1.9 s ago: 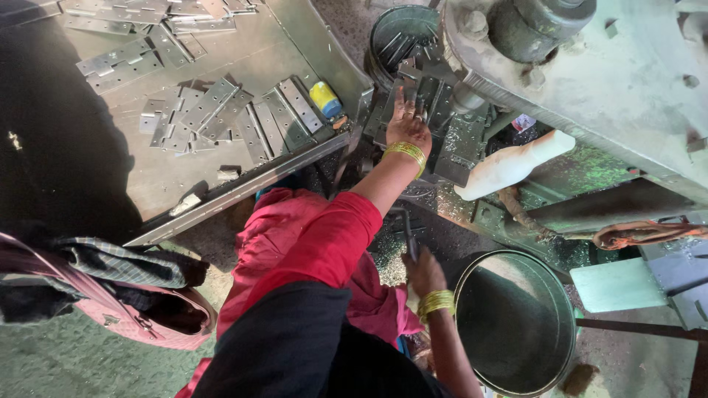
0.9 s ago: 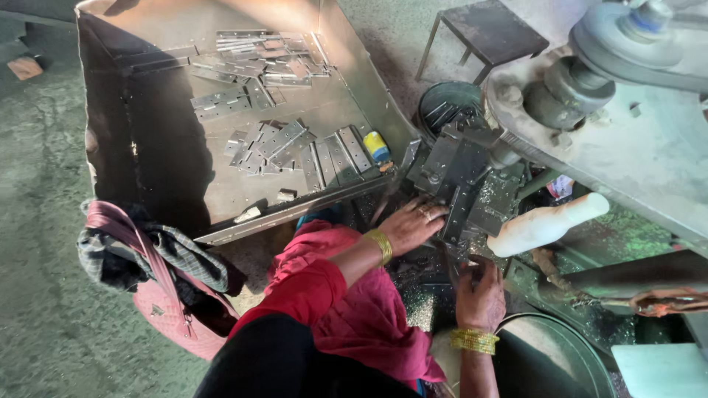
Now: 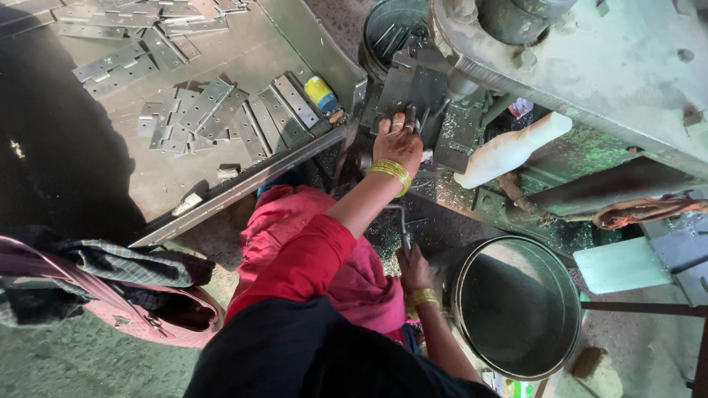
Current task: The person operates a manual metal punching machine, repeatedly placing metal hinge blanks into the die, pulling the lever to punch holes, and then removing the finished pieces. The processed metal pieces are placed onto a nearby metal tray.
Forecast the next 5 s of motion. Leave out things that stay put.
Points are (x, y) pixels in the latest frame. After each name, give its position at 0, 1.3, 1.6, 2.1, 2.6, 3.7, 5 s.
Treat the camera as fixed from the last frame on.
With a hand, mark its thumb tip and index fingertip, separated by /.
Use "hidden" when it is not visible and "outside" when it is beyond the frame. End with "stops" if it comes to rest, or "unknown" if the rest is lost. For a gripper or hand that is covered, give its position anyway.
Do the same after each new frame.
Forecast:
bent metal lever handle: (404, 234) (418, 220) (420, 219) (421, 225) (409, 210) (420, 225) (409, 229)
steel hinge: (416, 117) (436, 70) (426, 87) hidden hidden hidden hidden
steel hinge: (291, 104) (291, 104) (291, 104) (291, 104) (272, 101) (418, 139) (414, 116)
left hand: (408, 147)/(407, 144) (426, 93)/(421, 69) (422, 111)/(418, 93) (355, 126)/(338, 97) (289, 125)/(279, 107) (418, 174)/(431, 150) (407, 140)/(406, 133)
right hand: (398, 246)/(414, 242) (405, 238)/(418, 241) (416, 239)/(429, 240) (421, 238)/(448, 225) (421, 225)/(437, 212) (415, 235)/(435, 218) (407, 252)/(421, 247)

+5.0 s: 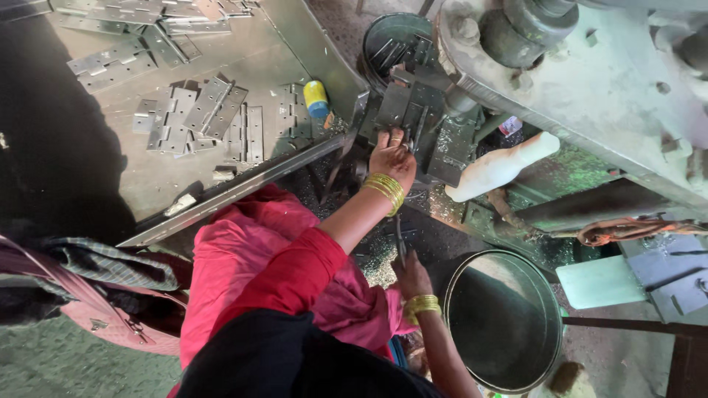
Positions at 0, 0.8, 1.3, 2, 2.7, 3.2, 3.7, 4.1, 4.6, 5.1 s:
bent metal lever handle: (399, 238) (397, 242) (416, 233) (401, 239) (407, 236) (406, 238) (410, 232) (415, 226) (415, 236) (408, 222)
steel hinge: (412, 127) (418, 96) (447, 136) (418, 125) (417, 118) (419, 102) hidden hidden hidden hidden
steel hinge: (292, 111) (292, 111) (292, 111) (292, 111) (292, 111) (292, 111) (279, 110) (291, 115) (293, 124) (403, 147)
left hand: (402, 150)/(401, 144) (416, 131)/(416, 108) (435, 155)/(449, 141) (411, 157)/(409, 152) (407, 152)/(405, 144) (409, 138)/(410, 125) (294, 138)/(277, 114) (302, 120)/(281, 104) (287, 109)/(277, 92) (401, 168)/(417, 154)
right hand: (398, 259)/(410, 256) (389, 264)/(402, 262) (429, 229)/(456, 212) (393, 254)/(407, 250) (398, 259)/(411, 260) (402, 259)/(414, 260) (406, 248)/(426, 243) (410, 240)/(427, 230) (406, 244)/(426, 237) (397, 236)/(419, 225)

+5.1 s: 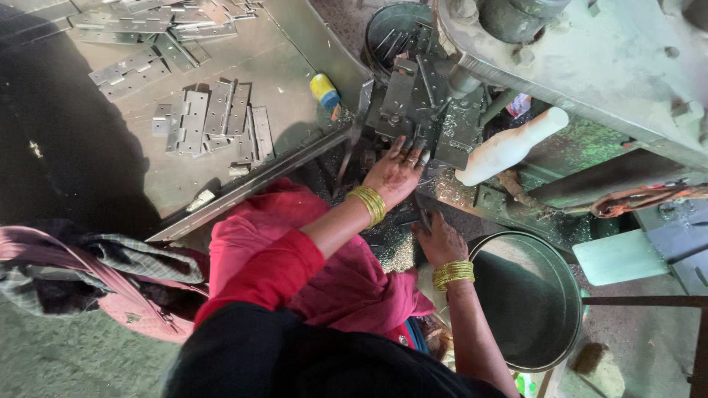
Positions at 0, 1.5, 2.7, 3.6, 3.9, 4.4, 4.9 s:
bent metal lever handle: (421, 213) (416, 232) (423, 216) (412, 217) (407, 228) (411, 225) (416, 230)
steel hinge: (415, 138) (424, 106) (414, 144) (416, 111) (415, 111) (424, 95) (415, 92)
left hand: (413, 159)/(428, 145) (410, 133)/(407, 125) (412, 174)/(408, 172) (413, 154)/(414, 134) (412, 145)/(411, 121) (422, 128)/(418, 109) (409, 131)/(410, 108)
right hand: (411, 227)/(432, 216) (407, 252)/(416, 253) (419, 227)/(435, 215) (405, 237)/(416, 239) (407, 242)/(416, 242) (407, 245)/(415, 247) (408, 247)/(419, 248)

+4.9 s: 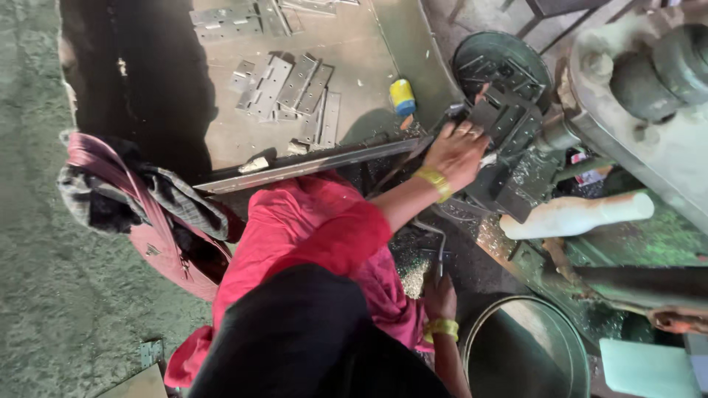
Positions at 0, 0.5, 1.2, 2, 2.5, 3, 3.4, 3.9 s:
bent metal lever handle: (440, 256) (451, 245) (442, 252) (434, 259) (437, 262) (436, 260) (436, 265) (443, 252)
steel hinge: (305, 85) (298, 80) (451, 247) (497, 157) (503, 161) (501, 162) (503, 167) (513, 126)
left hand: (474, 158)/(482, 135) (326, 79)/(321, 82) (434, 213)/(445, 201) (461, 182)/(466, 167) (472, 175)/(471, 162) (461, 179)/(451, 188) (466, 184)/(468, 169) (480, 150)/(479, 134)
right hand: (427, 270)/(437, 274) (447, 258)/(476, 250) (436, 245)/(447, 222) (425, 276)/(437, 277) (431, 273)/(447, 271) (424, 269)/(436, 271) (426, 275)/(433, 282) (427, 272)/(433, 282)

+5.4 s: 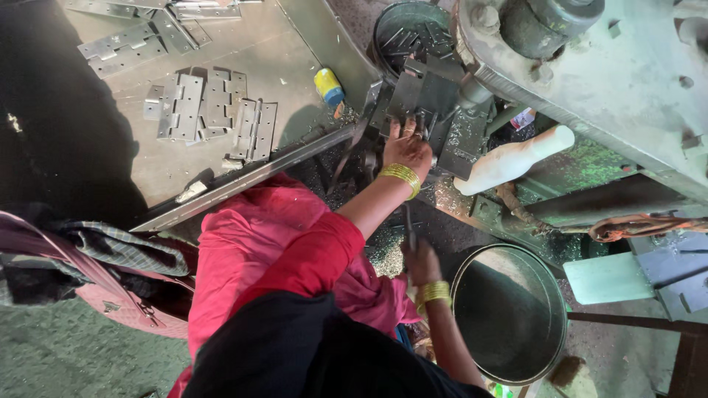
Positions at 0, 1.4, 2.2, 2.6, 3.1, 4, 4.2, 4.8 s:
steel hinge: (423, 122) (449, 78) hidden hidden hidden hidden hidden hidden
steel hinge: (181, 106) (181, 106) (222, 99) (405, 155) (421, 146) (424, 123) (431, 110) (434, 97)
left hand: (419, 152)/(415, 145) (436, 100)/(436, 76) (230, 116)/(229, 121) (385, 134)/(383, 115) (405, 178)/(401, 170) (403, 149)/(403, 136) (417, 139)/(420, 116) (421, 135)/(424, 112)
right hand: (402, 238)/(413, 239) (402, 248)/(411, 251) (428, 227)/(438, 223) (424, 225)/(439, 216) (406, 233)/(424, 223) (396, 251)/(405, 255) (397, 248)/(405, 252) (403, 247)/(417, 244)

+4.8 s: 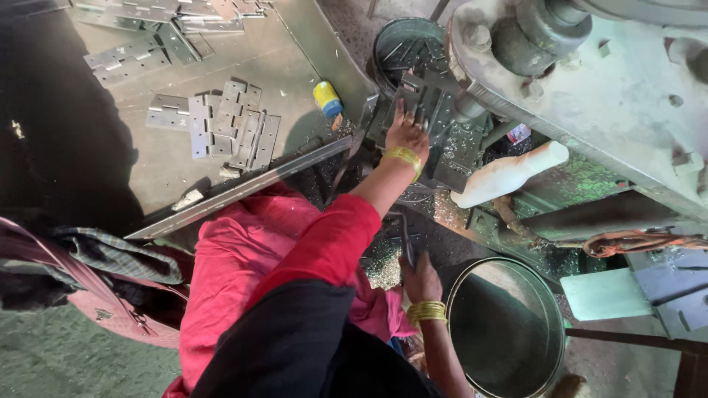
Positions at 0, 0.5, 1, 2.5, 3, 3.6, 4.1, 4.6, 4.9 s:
bent metal lever handle: (406, 240) (426, 249) (411, 235) (404, 247) (415, 243) (412, 239) (418, 243) (400, 244) (409, 235)
steel hinge: (429, 107) (480, 149) (417, 137) (427, 97) hidden hidden hidden hidden hidden
steel hinge: (207, 126) (207, 126) (207, 126) (207, 126) (198, 111) (258, 110) (419, 145) (422, 131) (423, 122)
left hand: (419, 147)/(423, 125) (465, 166)/(485, 150) (409, 178)/(407, 169) (421, 129)/(419, 106) (226, 117)/(211, 99) (260, 119)/(255, 97) (416, 183)/(417, 168) (414, 172)/(411, 168) (417, 167)/(414, 159)
right hand: (402, 257)/(416, 254) (434, 236)/(448, 227) (401, 246)/(418, 240) (395, 259)/(406, 262) (428, 238)/(440, 234) (425, 238)/(432, 233) (425, 239)/(433, 234) (395, 257)/(406, 259) (399, 258)/(408, 262)

